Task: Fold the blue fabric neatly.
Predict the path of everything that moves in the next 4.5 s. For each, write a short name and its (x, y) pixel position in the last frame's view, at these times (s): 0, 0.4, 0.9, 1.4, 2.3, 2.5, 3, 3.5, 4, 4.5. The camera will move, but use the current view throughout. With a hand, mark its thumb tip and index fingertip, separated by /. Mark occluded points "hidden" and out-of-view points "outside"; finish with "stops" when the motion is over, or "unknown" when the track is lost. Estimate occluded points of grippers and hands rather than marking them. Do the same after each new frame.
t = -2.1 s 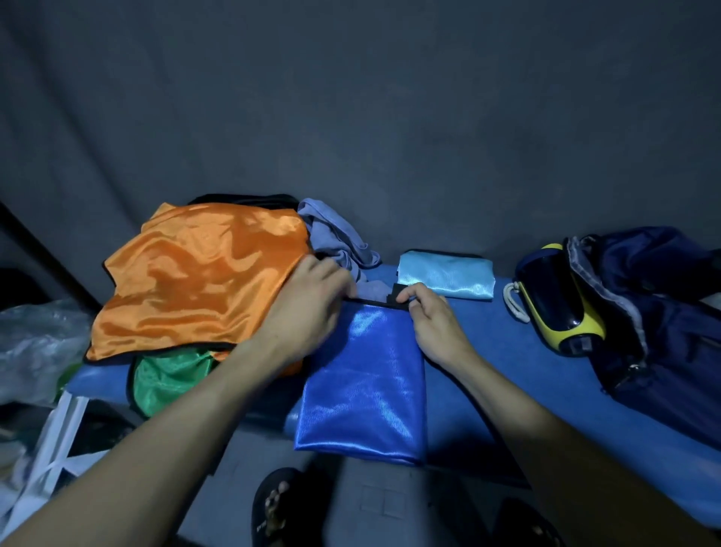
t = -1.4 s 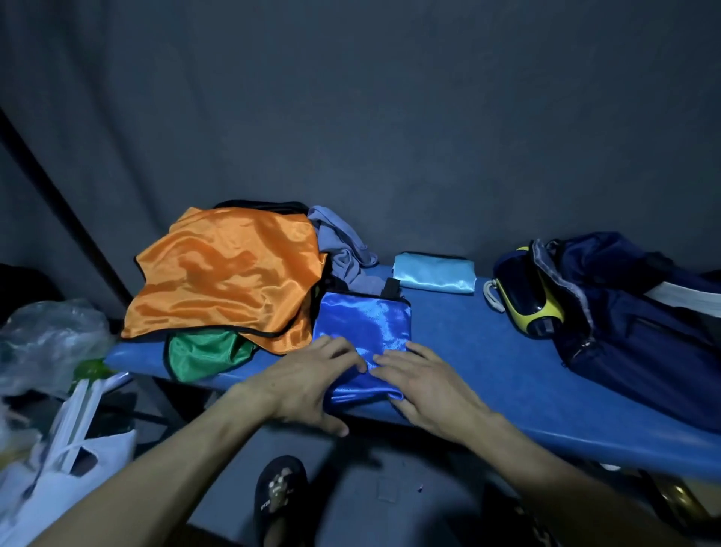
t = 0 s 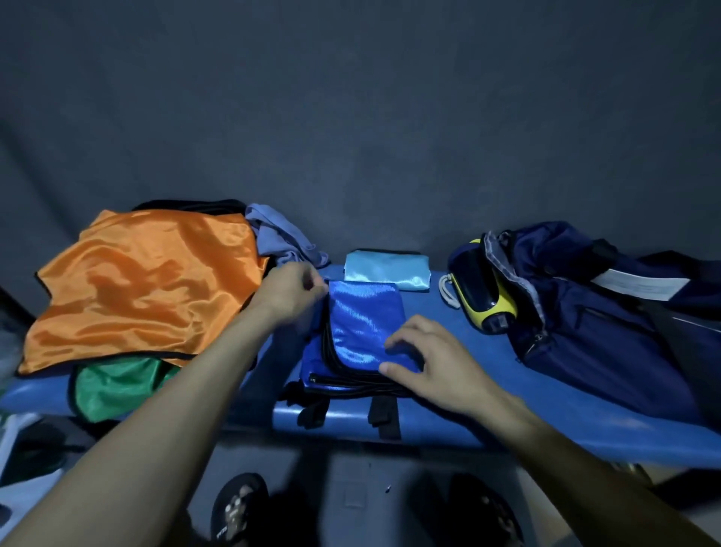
royal blue satin fabric: (363, 336) (356, 327) (354, 328) (352, 329) (357, 323) (357, 320) (352, 332) (359, 331) (357, 328) (353, 325)
left hand: (325, 286)/(317, 292) (321, 351)/(302, 347) (319, 341)/(305, 352) (320, 339)/(309, 351) (318, 320)/(302, 344) (333, 334)/(309, 350) (319, 341)/(300, 347) (312, 352)/(336, 360) (353, 379)/(351, 368) (353, 376)/(351, 368)
right hand: (380, 366)/(387, 349) (343, 372)/(357, 368) (356, 364)/(365, 368) (359, 335)/(369, 352) (331, 363)/(332, 361) (327, 367)/(327, 360) (379, 451)/(358, 402) (372, 402)/(371, 394) (370, 354)/(395, 372) (361, 362)/(364, 358)

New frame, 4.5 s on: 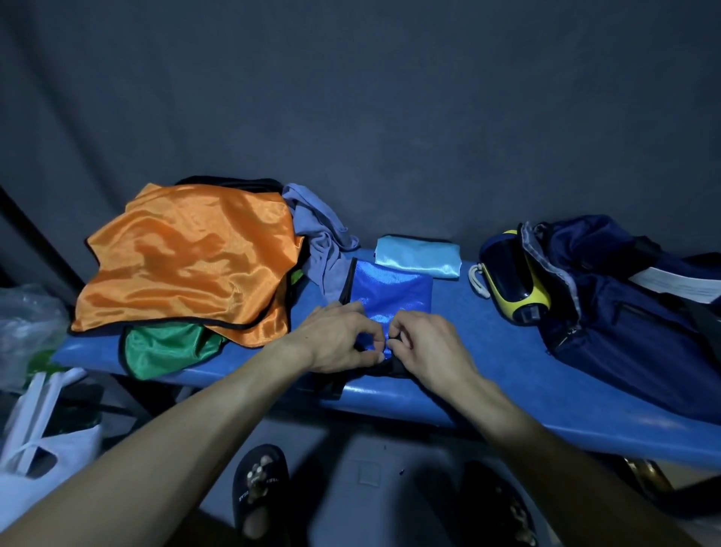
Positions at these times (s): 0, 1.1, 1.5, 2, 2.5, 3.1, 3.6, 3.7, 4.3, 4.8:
royal blue satin fabric: (386, 306) (390, 312) (391, 310) (389, 308) (400, 348) (391, 337) (389, 336) stops
left hand: (384, 355)/(382, 347) (337, 365)/(346, 360) (356, 323)/(353, 330) (359, 342)/(356, 335) (374, 350)/(347, 372) (363, 304)/(337, 335) (361, 299)/(341, 317) (360, 302)/(344, 303) (361, 293)/(350, 307) (369, 306)/(341, 332)
right hand: (392, 342)/(395, 339) (386, 372)/(369, 343) (397, 376)/(376, 338) (413, 365)/(392, 340) (439, 350)/(430, 347) (427, 295)/(431, 318) (421, 298)/(426, 314) (420, 297)/(426, 314) (425, 291)/(427, 307) (425, 291)/(429, 305)

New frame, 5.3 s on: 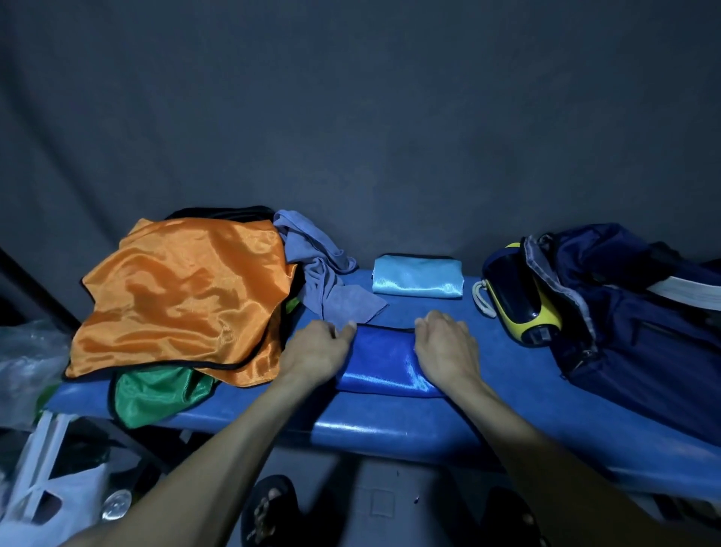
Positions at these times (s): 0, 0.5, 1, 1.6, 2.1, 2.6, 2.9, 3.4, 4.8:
royal blue satin fabric: (384, 361) (395, 365) (396, 364) (393, 360) (395, 361) (395, 361) (402, 361) (399, 361) (397, 364)
left hand: (353, 318)/(333, 349) (349, 327)/(350, 329) (354, 322)/(347, 331) (352, 324)/(344, 336) (354, 322)/(352, 330) (354, 324)/(353, 332) (365, 318)/(371, 319) (360, 321)/(358, 336) (372, 329)/(373, 347)
right hand: (424, 315)/(430, 336) (419, 325)/(429, 340) (420, 321)/(431, 331) (420, 312)/(409, 316) (416, 309)/(431, 321) (433, 327)/(435, 327) (435, 325)/(437, 328) (426, 330)/(430, 334) (422, 301)/(413, 315)

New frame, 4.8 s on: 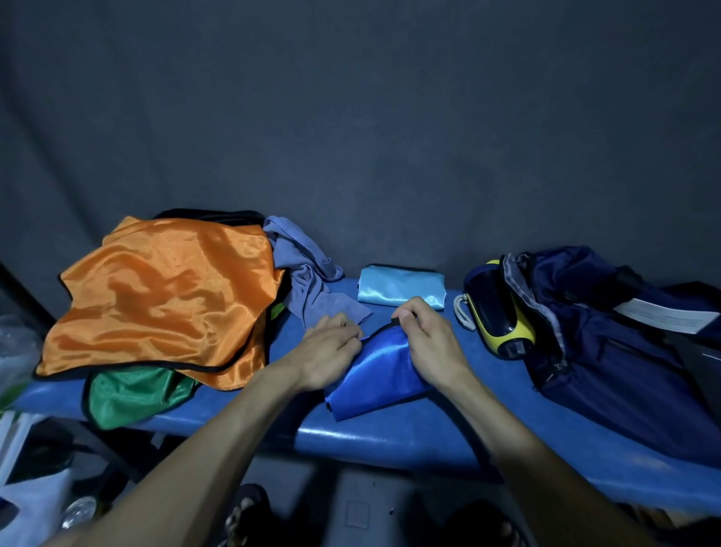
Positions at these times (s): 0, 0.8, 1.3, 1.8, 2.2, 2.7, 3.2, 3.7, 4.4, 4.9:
royal blue satin fabric: (379, 372) (407, 256) (404, 266) (404, 265) (400, 266) (399, 262) (400, 263) (399, 266) (407, 275) (404, 269)
left hand: (356, 337)/(356, 354) (391, 240)/(387, 251) (374, 248)/(364, 250) (373, 259)/(359, 257) (374, 257)/(362, 270) (370, 252)/(363, 269) (369, 265)/(365, 281) (367, 266)/(361, 270) (396, 272)/(394, 266) (392, 269)/(387, 259)
right hand: (406, 312)/(396, 325) (432, 255)/(445, 240) (426, 280)/(433, 262) (429, 279)/(438, 263) (425, 286)/(423, 268) (416, 273)/(424, 256) (412, 274)/(423, 258) (418, 276)/(424, 264) (415, 277)/(416, 265) (410, 278)/(420, 266)

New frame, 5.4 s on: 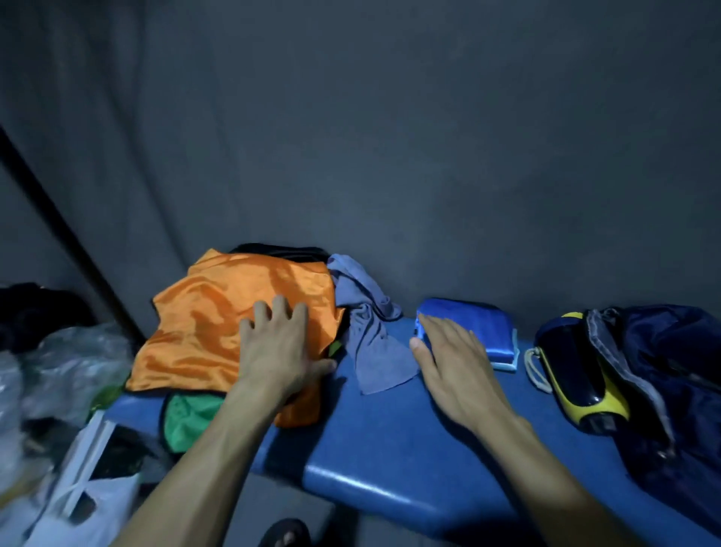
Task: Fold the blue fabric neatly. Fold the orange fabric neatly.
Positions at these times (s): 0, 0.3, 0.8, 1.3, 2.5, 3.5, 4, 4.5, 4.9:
orange satin fabric: (225, 321) (249, 335) (327, 414) (403, 432) (439, 437) (450, 439) (451, 442) (460, 455) (454, 443)
left hand: (334, 355)/(303, 318) (254, 299)/(255, 300) (363, 262)/(372, 295) (375, 269)/(379, 293) (395, 437)/(388, 433) (444, 377)/(413, 413) (398, 319)/(387, 319) (431, 346)/(425, 339) (437, 334)/(433, 328)
right hand: (417, 340)/(421, 320) (408, 368)/(406, 351) (403, 373)/(392, 379) (454, 353)/(462, 317) (563, 323)/(568, 326) (509, 335)/(494, 336) (555, 345)/(568, 318) (539, 491)/(575, 473) (528, 386)/(536, 418)

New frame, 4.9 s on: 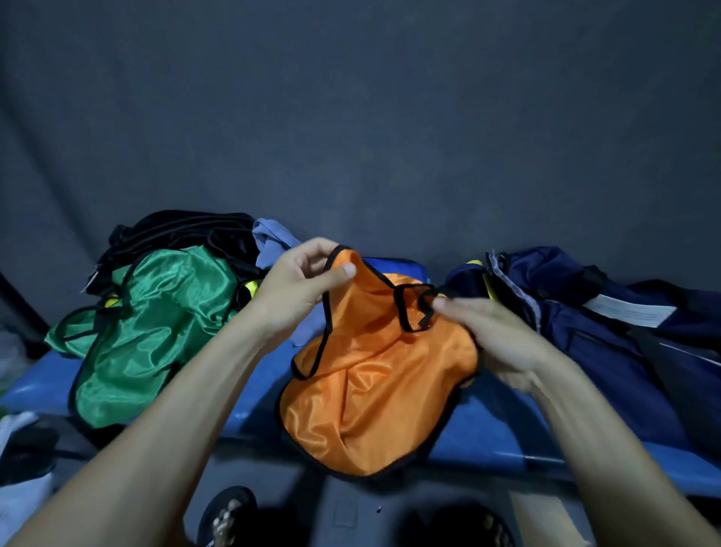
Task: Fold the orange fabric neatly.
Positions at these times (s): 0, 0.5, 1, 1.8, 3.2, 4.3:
orange satin fabric: (377, 372) (374, 358) (368, 360) (360, 372) (416, 392) (333, 364)
left hand: (353, 269)/(351, 266) (350, 275)/(364, 279) (358, 283)/(350, 296) (359, 298)/(349, 313) (187, 335)/(182, 336) (142, 125)/(150, 108)
right hand: (428, 306)/(436, 332) (395, 271)/(387, 251) (370, 267)/(379, 273) (367, 304)/(376, 298) (590, 103)/(629, 100) (584, 188)/(553, 172)

